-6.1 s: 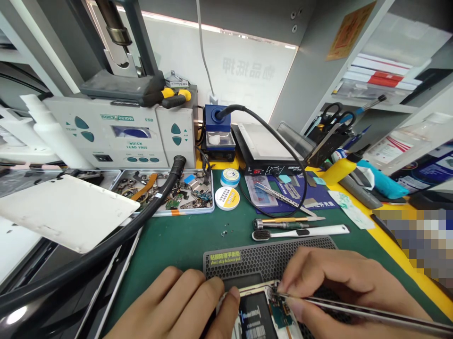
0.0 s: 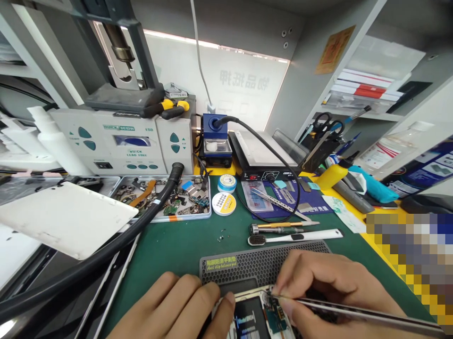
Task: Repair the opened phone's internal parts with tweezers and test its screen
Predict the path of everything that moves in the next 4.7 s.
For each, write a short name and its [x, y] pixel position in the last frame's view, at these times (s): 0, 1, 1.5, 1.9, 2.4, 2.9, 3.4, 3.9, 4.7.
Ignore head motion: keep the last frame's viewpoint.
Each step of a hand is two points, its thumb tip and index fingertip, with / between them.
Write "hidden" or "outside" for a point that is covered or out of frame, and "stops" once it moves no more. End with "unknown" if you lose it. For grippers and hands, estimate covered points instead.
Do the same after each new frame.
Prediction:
metal tweezers: [350, 312] [355, 316] [373, 326] [389, 326] [351, 271] [318, 243] [330, 241] [366, 244] [345, 232]
white phone speaker module with wire: hidden hidden hidden outside outside outside [214, 320] [246, 320] [235, 322]
right hand: [264, 296]/[281, 302] [283, 294]/[292, 312] [292, 307]/[299, 324] [285, 306]/[298, 317] [276, 274]/[296, 288] [275, 230]/[275, 246] [282, 250]/[284, 256] [302, 274]/[326, 299] [288, 238]/[279, 241]

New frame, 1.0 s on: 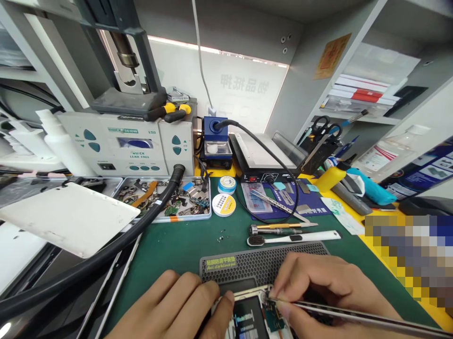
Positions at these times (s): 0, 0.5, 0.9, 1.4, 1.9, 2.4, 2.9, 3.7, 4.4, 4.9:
metal tweezers: [350, 315] [367, 323] [383, 324] [346, 270] [316, 244] [327, 242] [361, 244] [342, 233] [384, 301] [383, 314]
white phone speaker module with wire: hidden hidden outside outside outside [213, 318] [245, 319] [234, 320] outside outside
right hand: [281, 293]/[289, 310] [289, 306]/[296, 322] [282, 305]/[295, 315] [274, 274]/[293, 287] [273, 230]/[273, 246] [280, 250]/[282, 256] [299, 272]/[322, 298] [286, 239]/[277, 241] [304, 301]/outside [298, 308]/outside

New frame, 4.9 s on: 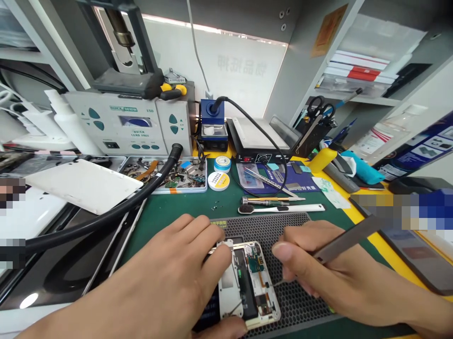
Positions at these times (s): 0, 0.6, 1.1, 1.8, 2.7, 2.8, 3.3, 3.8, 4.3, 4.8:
metal tweezers: [336, 246] [337, 243] [338, 243] [330, 227] [319, 216] [319, 213] [324, 211] [316, 210] [304, 205] [292, 206]
white phone speaker module with wire: [229, 285] [230, 285] [231, 284] [230, 283] [241, 276] [242, 276] [242, 273] [243, 274] [245, 271] [238, 265]
left hand: [233, 314]/[218, 280] [234, 311]/[216, 277] [242, 301]/[233, 265] [231, 317]/[225, 277] [256, 272]/[260, 284] [255, 269]/[263, 281] [255, 267]/[263, 276] [254, 271]/[266, 279] [256, 270]/[262, 280] [254, 265]/[258, 278]
right hand: [270, 245]/[295, 286] [269, 243]/[295, 286] [277, 241]/[301, 283] [274, 223]/[289, 262] [269, 216]/[289, 245] [269, 219]/[289, 242] [289, 256]/[299, 244] [282, 255]/[284, 251] [273, 231]/[296, 247] [260, 229]/[284, 246]

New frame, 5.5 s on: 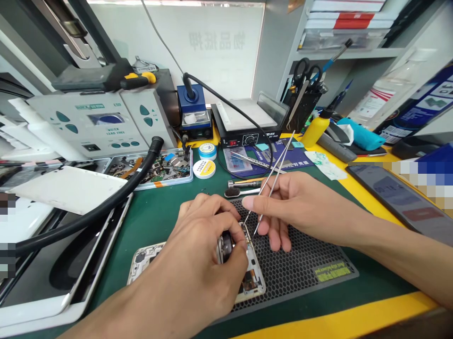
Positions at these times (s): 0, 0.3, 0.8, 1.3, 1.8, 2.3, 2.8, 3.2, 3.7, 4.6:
metal tweezers: [271, 183] [271, 182] [280, 177] [297, 177] [298, 180] [296, 179] [289, 183] [283, 180] stops
white phone speaker module with wire: [224, 248] [222, 249] [220, 250] [219, 250] [219, 250] [219, 249] [220, 249] [222, 246] [216, 268] hidden
right hand: [236, 209]/[263, 226] [237, 206]/[263, 228] [258, 201]/[262, 215] [266, 211]/[261, 217] [267, 214]/[259, 218] [268, 214]/[261, 218] [262, 214]/[272, 220] [249, 213]/[277, 219] [252, 212]/[275, 217] [252, 203]/[276, 210]

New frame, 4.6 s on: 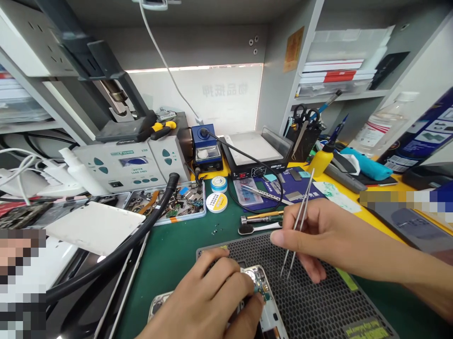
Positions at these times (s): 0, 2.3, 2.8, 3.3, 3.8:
metal tweezers: [299, 220] [297, 232] stops
opened white phone: [216, 318] [211, 307] stops
left hand: [253, 304]/[262, 306] [245, 283]/[251, 304] [250, 284]/[251, 303] [247, 281]/[252, 302] [254, 286]/[253, 303]
right hand: [269, 247]/[293, 254] [251, 265]/[270, 268] [252, 270]/[273, 269] [250, 267]/[271, 268] [253, 275]/[273, 275]

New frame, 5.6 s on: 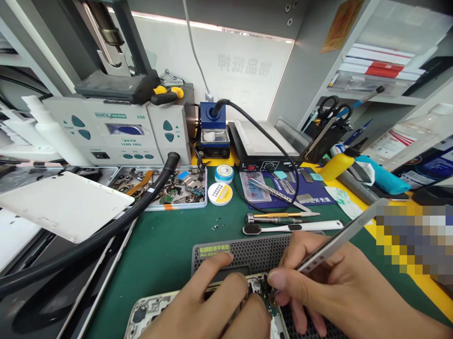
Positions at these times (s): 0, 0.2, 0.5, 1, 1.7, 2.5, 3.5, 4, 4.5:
left hand: [247, 301]/[253, 318] [249, 301]/[253, 318] [255, 303]/[255, 316] [263, 302]/[256, 315] [253, 304]/[253, 318] [250, 302]/[253, 319] unknown
right hand: [261, 284]/[281, 287] [261, 282]/[282, 287] [263, 286]/[286, 290] [260, 286]/[284, 287] [261, 285]/[283, 291] [261, 269]/[280, 287] [261, 280]/[284, 286] stops

